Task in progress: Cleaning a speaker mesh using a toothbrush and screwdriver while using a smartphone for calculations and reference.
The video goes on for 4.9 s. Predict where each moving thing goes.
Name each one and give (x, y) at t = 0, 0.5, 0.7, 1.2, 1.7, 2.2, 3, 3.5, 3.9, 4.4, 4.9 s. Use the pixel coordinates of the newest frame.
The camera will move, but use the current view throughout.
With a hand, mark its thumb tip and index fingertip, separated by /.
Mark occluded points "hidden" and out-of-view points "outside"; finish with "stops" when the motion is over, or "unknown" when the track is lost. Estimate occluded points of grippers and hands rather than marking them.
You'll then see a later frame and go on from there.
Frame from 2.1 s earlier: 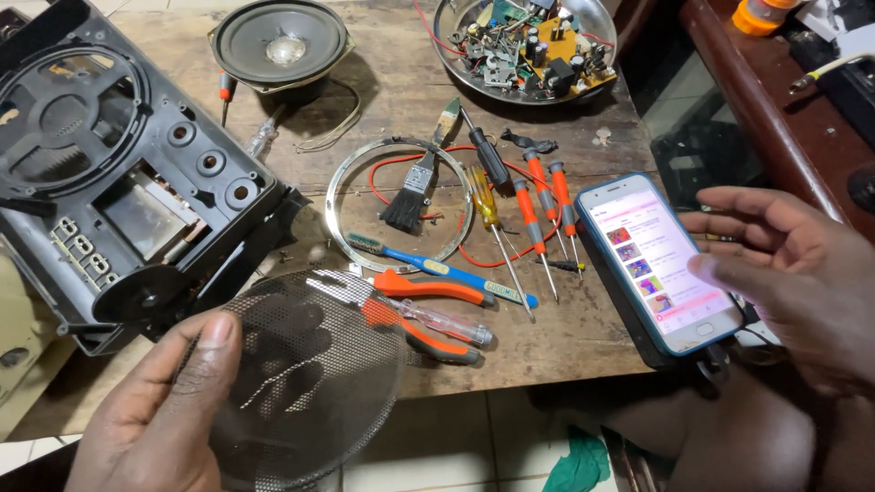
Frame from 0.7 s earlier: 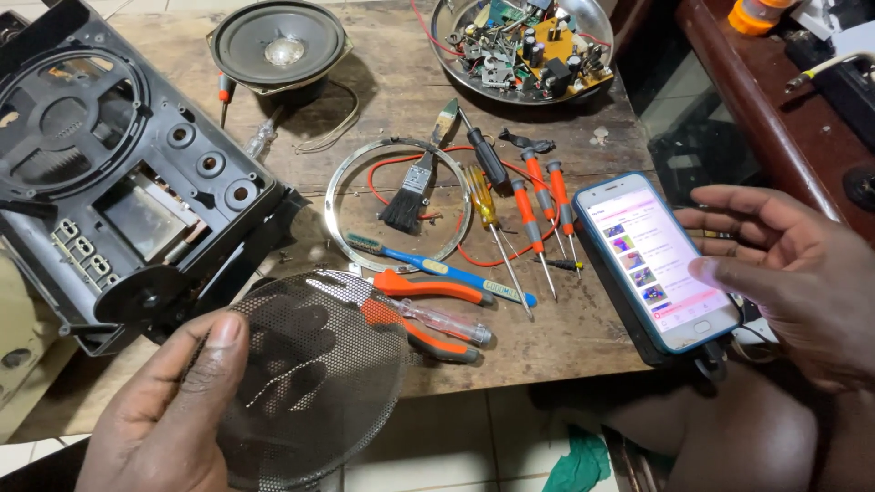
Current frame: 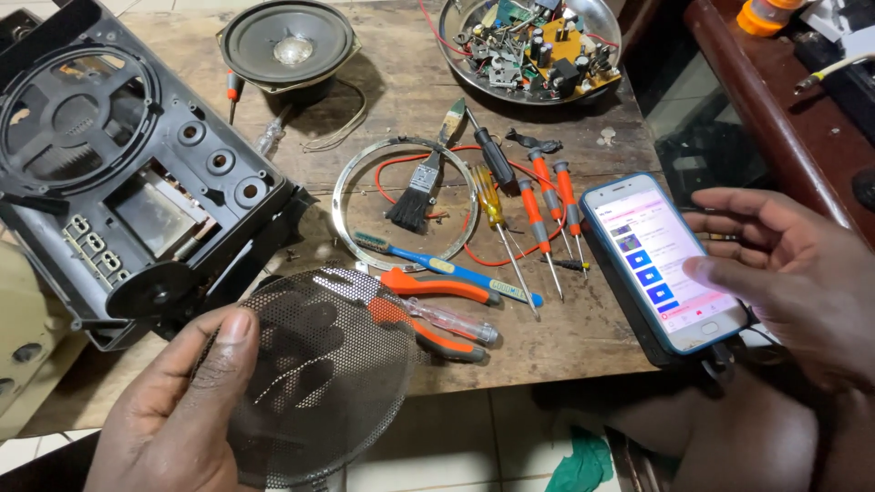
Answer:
right hand: (703, 272)/(705, 201) (708, 294)/(693, 206) (704, 291)/(693, 204) (695, 260)/(695, 206) (693, 266)/(694, 208) (690, 279)/(690, 207) unknown

